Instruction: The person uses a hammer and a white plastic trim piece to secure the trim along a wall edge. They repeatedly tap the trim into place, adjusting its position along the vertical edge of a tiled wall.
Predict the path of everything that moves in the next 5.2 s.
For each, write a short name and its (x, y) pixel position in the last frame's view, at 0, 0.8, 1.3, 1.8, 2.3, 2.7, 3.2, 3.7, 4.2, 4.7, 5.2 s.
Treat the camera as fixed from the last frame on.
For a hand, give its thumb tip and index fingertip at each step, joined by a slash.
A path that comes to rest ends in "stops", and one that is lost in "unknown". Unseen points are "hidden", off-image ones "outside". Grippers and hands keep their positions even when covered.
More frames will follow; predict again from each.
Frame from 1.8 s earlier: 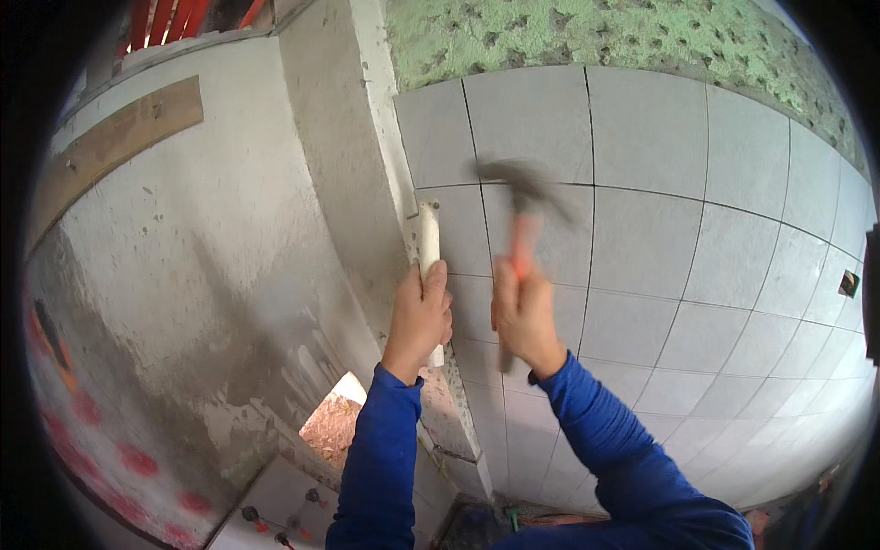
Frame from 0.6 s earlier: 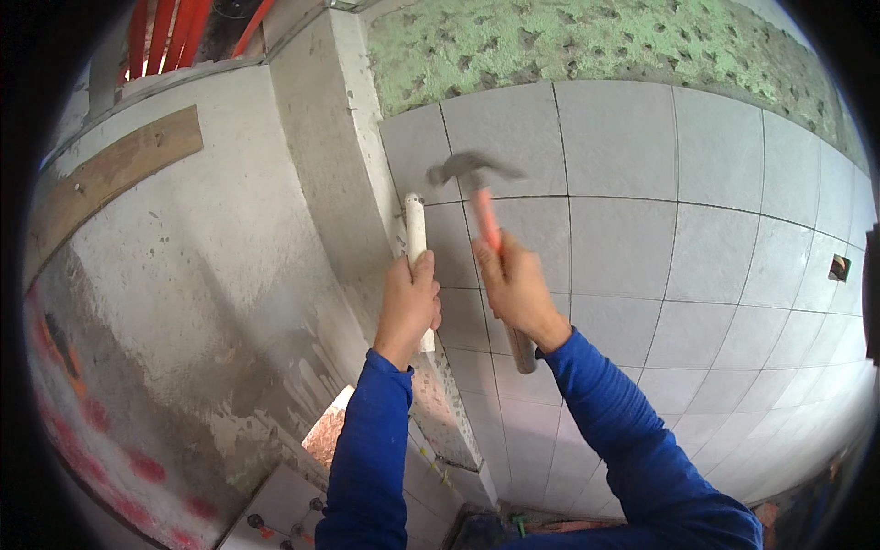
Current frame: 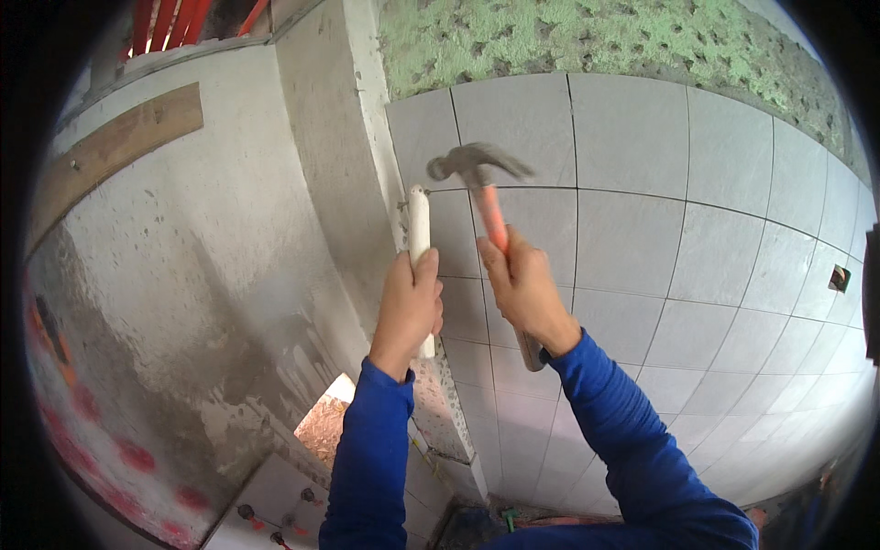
claw hammer with orange handle: (494, 223) (517, 262) (511, 240) (497, 229) (478, 190) (464, 193) (460, 190) (451, 178) (518, 132) (454, 159) (451, 156)
white plastic pipe with nail through its tip: (421, 268) (404, 275) (402, 273) (337, 216) (332, 185) (336, 190) (331, 190) (325, 200) (329, 167) stops
left hand: (434, 250)/(434, 272) (416, 267)/(412, 288) (413, 259)/(414, 282) (350, 219)/(329, 236) (360, 193)/(324, 193) (356, 198)/(326, 193) (356, 199)/(326, 199) (353, 202)/(323, 210) (354, 169)/(320, 179) stops
right hand: (485, 239)/(495, 250) (489, 268)/(488, 280) (485, 254)/(491, 261) (496, 255)/(506, 258) (475, 196)/(487, 201) (462, 216)/(476, 221) (459, 198)/(477, 206) (457, 195)/(472, 200) (489, 158)/(500, 168) (454, 179)/(472, 184) (449, 180)/(468, 184)

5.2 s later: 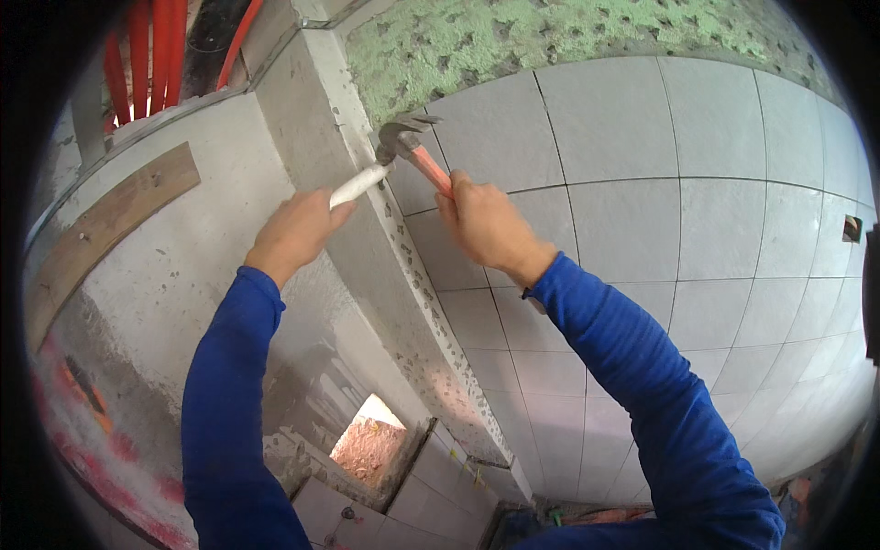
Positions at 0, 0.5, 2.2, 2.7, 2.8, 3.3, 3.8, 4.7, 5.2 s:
claw hammer with orange handle: (437, 175) (450, 189) (444, 203) (459, 195) (461, 189) (439, 183) (469, 123) (420, 172) (429, 109)
white plastic pipe with nail through its tip: (326, 205) (324, 207) (327, 228) (334, 245) (334, 243) (334, 245) (308, 190) (314, 193) (301, 175)
left hand: (352, 206)/(324, 213) (345, 211)/(315, 216) (348, 229)/(320, 234) (357, 239)/(334, 255) (356, 238)/(331, 253) (356, 240)/(333, 252) (332, 187)/(305, 199) (336, 195)/(310, 199) (325, 169)/(300, 182)
right hand: (439, 198)/(459, 198) (445, 207)/(464, 210) (447, 229)/(465, 228) (457, 225)/(477, 225) (452, 222)/(472, 221) (449, 213)/(463, 208) (446, 154)/(450, 154) (421, 190)/(436, 207) (428, 139)/(444, 152)

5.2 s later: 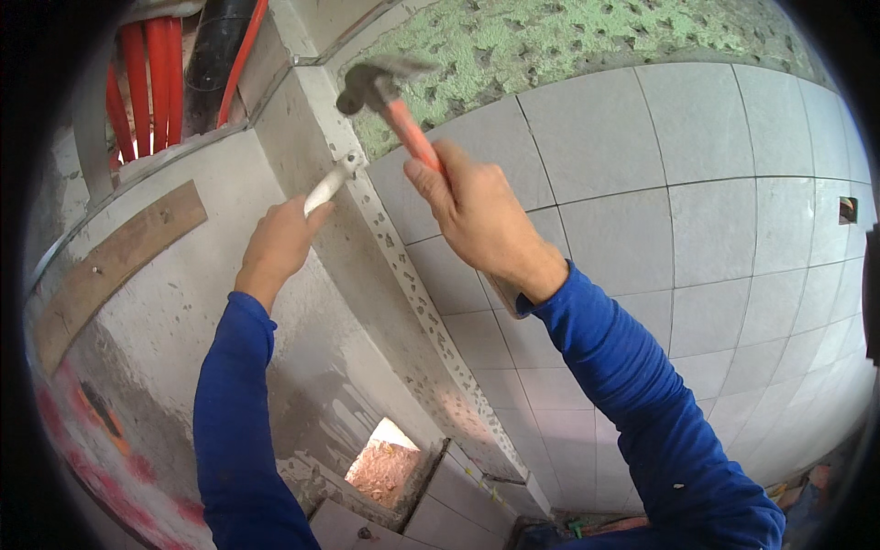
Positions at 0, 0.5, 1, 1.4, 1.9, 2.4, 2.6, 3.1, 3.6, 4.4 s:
claw hammer with orange handle: (418, 144) (407, 178) (413, 167) (407, 124) (399, 172) (408, 151) (420, 138) (393, 161) (403, 144) (397, 175)
right hand: (418, 174)/(436, 184) (408, 189)/(427, 192) (407, 192)/(424, 194) (404, 158)/(425, 162) (399, 177)/(418, 179) (404, 172)/(426, 178) (407, 172)/(427, 176) (398, 189)/(418, 190) (403, 176)/(425, 178) (396, 193)/(418, 191)

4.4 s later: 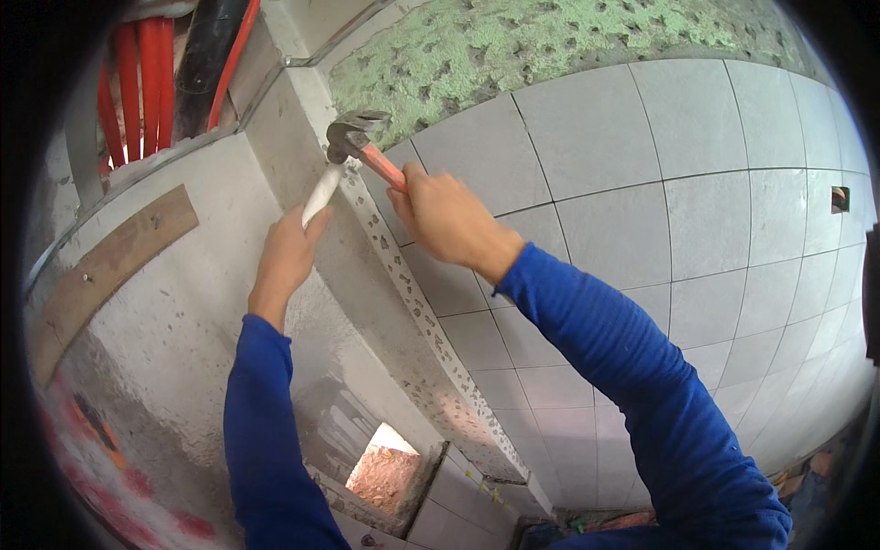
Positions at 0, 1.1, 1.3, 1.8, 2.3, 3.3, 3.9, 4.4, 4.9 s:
claw hammer with orange handle: (392, 175) (414, 206) (419, 190) (413, 174) (413, 220) (576, 489) (526, 319) (448, 248) (445, 245)
white plastic pipe with nail through its tip: (305, 220) (311, 225) (287, 229) (296, 227) (303, 239) (393, 368) (390, 266) stops
left hand: (326, 211)/(310, 224) (333, 220)/(305, 227) (316, 221)/(292, 236) (315, 227)/(289, 232) (322, 227)/(301, 240) (400, 357)/(398, 370) (405, 266)/(394, 265) (402, 262)/(396, 262) (404, 255)/(409, 258)
right hand: (391, 193)/(413, 191) (416, 215)/(430, 217) (417, 214)/(434, 216) (410, 201)/(427, 204) (415, 247)/(430, 249) (575, 512)/(574, 502) (513, 366)/(516, 357) (435, 281)/(444, 273) (443, 278)/(455, 267)

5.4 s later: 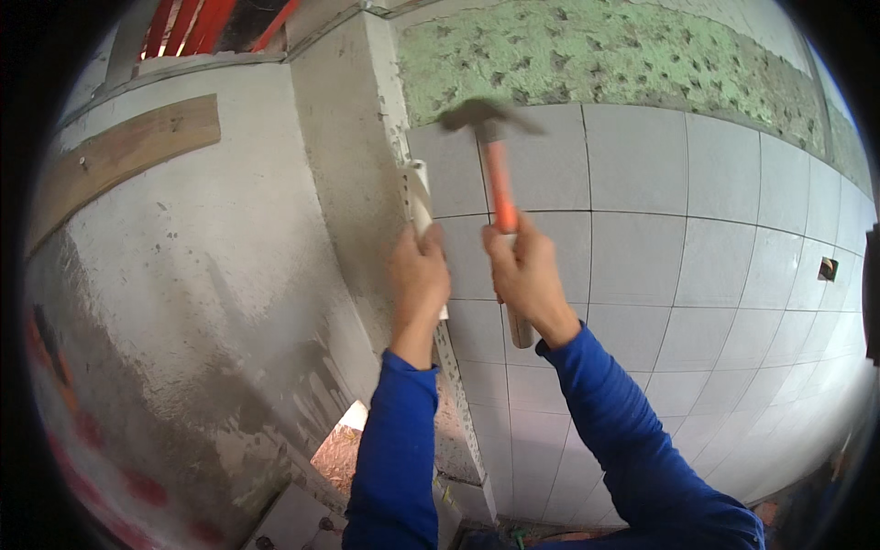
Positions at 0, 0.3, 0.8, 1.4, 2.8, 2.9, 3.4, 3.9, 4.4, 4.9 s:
claw hammer with orange handle: (503, 201) (529, 261) (500, 236) (492, 248) (553, 295) (481, 280) (504, 290) (524, 280) (535, 294) (468, 235)
white plastic pipe with nail through its tip: (425, 236) (447, 270) (429, 256) (438, 268) (426, 285) (426, 288) (428, 285) (428, 285) (394, 271) (397, 278)
left hand: (437, 228)/(431, 229) (460, 269)/(444, 259) (442, 248)/(436, 255) (450, 253)/(454, 264) (442, 288)/(428, 290) (441, 288)/(429, 291) (443, 289)/(428, 289) (440, 282)/(430, 286) (403, 253)/(409, 269) (405, 258)/(408, 276)
right hand: (487, 235)/(491, 232) (505, 288)/(508, 294) (487, 268)/(489, 270) (486, 278)/(492, 274) (507, 310)/(504, 322) (486, 306)/(487, 317) (493, 307)/(491, 320) (493, 297)/(492, 302) (525, 323)/(524, 332) (478, 265)/(489, 259)

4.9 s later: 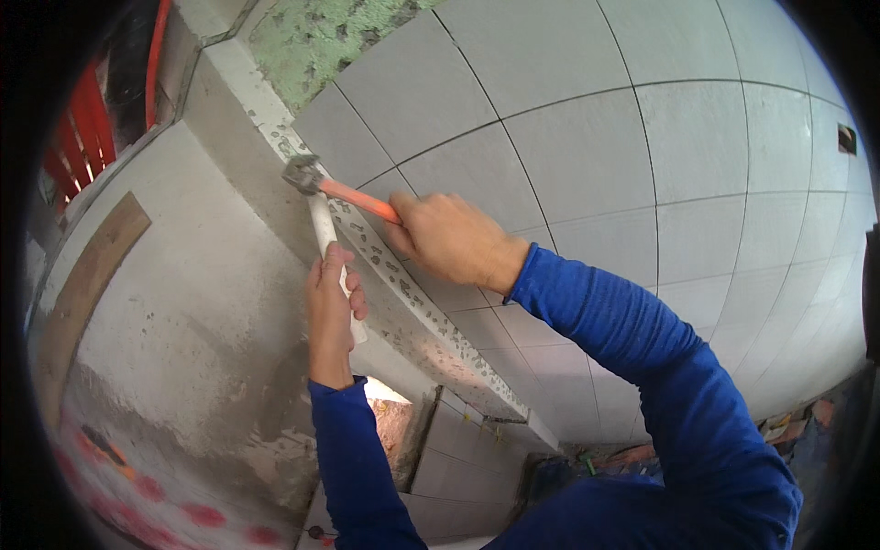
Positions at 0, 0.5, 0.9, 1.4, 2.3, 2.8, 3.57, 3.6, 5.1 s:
claw hammer with orange handle: (369, 203) (398, 190) (481, 262) (517, 301) (476, 256) (531, 256) (514, 235) (500, 238) (512, 284)
white plastic pipe with nail through its tip: (334, 265) (322, 265) (320, 253) (385, 303) (398, 285) (406, 292) (400, 280) (399, 279) (458, 328)
left hand: (332, 245)/(349, 258) (319, 249)/(345, 258) (312, 242)/(337, 255) (399, 299)/(394, 310) (407, 280)/(407, 293) (414, 288)/(410, 300) (411, 271)/(408, 286) (411, 271)/(407, 287) (464, 319)/(458, 330)
right hand: (388, 231)/(404, 217) (411, 230)/(428, 223) (477, 297)/(487, 301) (510, 335)/(518, 341) (451, 289)/(459, 287) (485, 287)/(485, 304) (480, 264)/(478, 275) (472, 265)/(473, 277) (496, 307)/(504, 318)

